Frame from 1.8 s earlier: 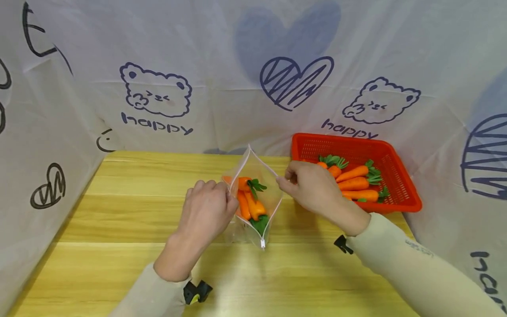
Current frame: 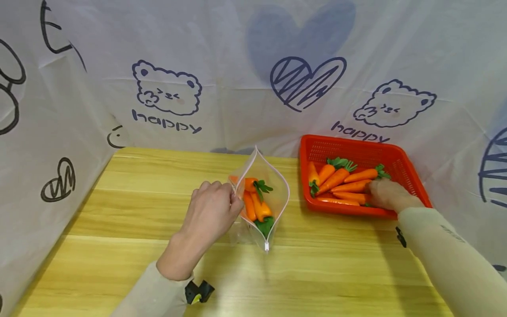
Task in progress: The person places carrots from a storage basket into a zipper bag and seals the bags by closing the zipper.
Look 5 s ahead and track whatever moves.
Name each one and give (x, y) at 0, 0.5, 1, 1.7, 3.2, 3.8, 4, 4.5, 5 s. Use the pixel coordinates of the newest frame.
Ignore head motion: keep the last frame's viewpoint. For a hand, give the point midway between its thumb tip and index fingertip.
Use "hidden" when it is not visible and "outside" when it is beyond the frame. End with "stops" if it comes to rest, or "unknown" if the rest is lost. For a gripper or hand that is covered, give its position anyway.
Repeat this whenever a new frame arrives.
clear zipper bag: (258, 201) (259, 201) (258, 201) (260, 201) (259, 203) (260, 212) (258, 213) (251, 208) (253, 196)
orange carrot with green leaves: (354, 197) (349, 181) (343, 176) (326, 170) (272, 185) (259, 185) (256, 187) (243, 194) (252, 186)
left hand: (232, 201) (232, 202) (232, 202) (233, 202) (236, 197) (246, 194) (245, 194) (234, 190) (222, 185)
right hand: (360, 196) (352, 181) (347, 178) (334, 176) (281, 199) (261, 191) (257, 193) (277, 188) (284, 182)

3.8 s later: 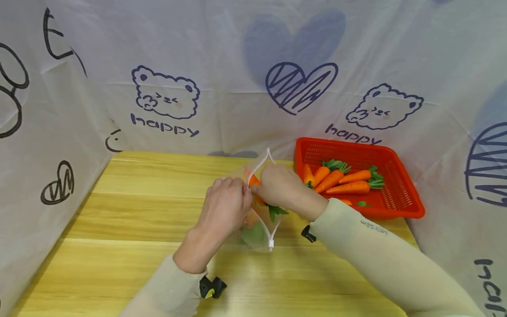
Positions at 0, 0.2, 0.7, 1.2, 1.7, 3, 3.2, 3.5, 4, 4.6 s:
clear zipper bag: (257, 211) (255, 212) (249, 208) (251, 196) (249, 197) (254, 200) stops
orange carrot with green leaves: (257, 184) (253, 187) (241, 193) (250, 184) (245, 188) (249, 189) stops
orange carrot with green stalks: (352, 188) (352, 188) (352, 188) (352, 188) (352, 188) (352, 188) (352, 188) (346, 176) (343, 181) (349, 175)
left hand: (244, 194) (243, 194) (232, 190) (220, 185) (215, 190) (223, 197) stops
right hand: (258, 191) (255, 193) (274, 188) (280, 182) (280, 186) (351, 177) (354, 178) (353, 182) (347, 190) (350, 185)

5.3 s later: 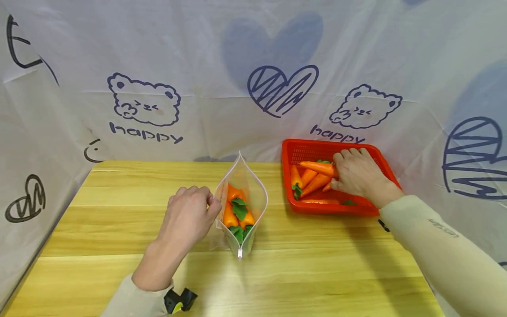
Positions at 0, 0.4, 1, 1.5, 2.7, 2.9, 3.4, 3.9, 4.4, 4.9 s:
clear zipper bag: (241, 206) (241, 207) (241, 207) (244, 212) (233, 216) (231, 218) (236, 207) (236, 201) (239, 206) (239, 206)
orange carrot with green stalks: (322, 168) (313, 168) (296, 173) (270, 198) (230, 212) (228, 211) (246, 202) (232, 200) (236, 203) (236, 204)
left hand: (210, 205) (210, 204) (212, 204) (221, 203) (219, 199) (213, 199) (191, 202) (195, 193) (200, 196) (199, 198)
right hand: (330, 172) (324, 174) (307, 184) (283, 205) (257, 194) (268, 199) (260, 180) (269, 172) (267, 183) (270, 181)

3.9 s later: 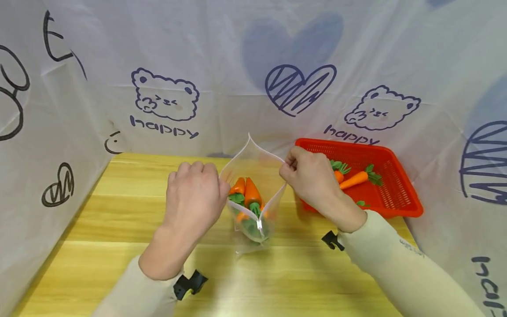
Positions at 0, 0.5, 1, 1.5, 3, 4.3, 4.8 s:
orange carrot with green leaves: (340, 202) (340, 202) (340, 202) (340, 202) (349, 176) (341, 165) (341, 162)
left hand: (214, 186) (217, 190) (217, 191) (217, 193) (220, 193) stops
right hand: (285, 169) (282, 180) (284, 178) (329, 177) (353, 189) (343, 176) (343, 175)

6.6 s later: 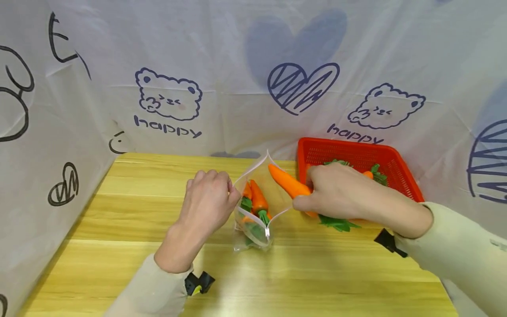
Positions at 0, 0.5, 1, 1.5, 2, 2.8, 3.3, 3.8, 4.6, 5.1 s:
clear zipper bag: (259, 203) (258, 205) (261, 207) (262, 208) (255, 206) (249, 199) (250, 200) stops
orange carrot with green leaves: (291, 184) (271, 184) (258, 184) (253, 190) (257, 188) (243, 186) stops
orange carrot with green leaves: (311, 174) (311, 174) (311, 174) (311, 174) (311, 174) (311, 174) (311, 174) (311, 174) (310, 173) (325, 179)
left hand: (227, 193) (224, 191) (233, 193) (234, 194) (225, 192) (218, 186) (217, 188) (218, 190) stops
right hand: (303, 197) (277, 194) (261, 191) (250, 182) (273, 186) (281, 177) (301, 168) (325, 165) (309, 181) (331, 187)

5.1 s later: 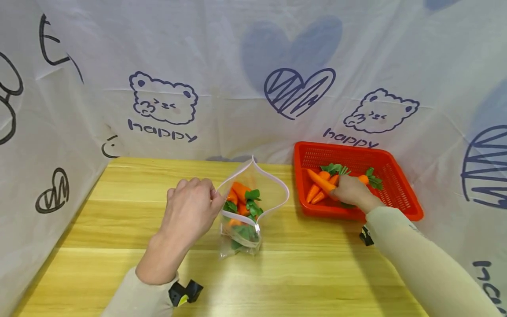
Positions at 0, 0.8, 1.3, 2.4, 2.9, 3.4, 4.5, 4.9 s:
orange carrot with green leaves: (322, 183) (334, 183) (333, 182) (337, 172) (337, 172) (330, 168) (314, 171) (306, 176)
right hand: (328, 191) (336, 197) (332, 195) (336, 183) (338, 182) (333, 181) (322, 185) (315, 190)

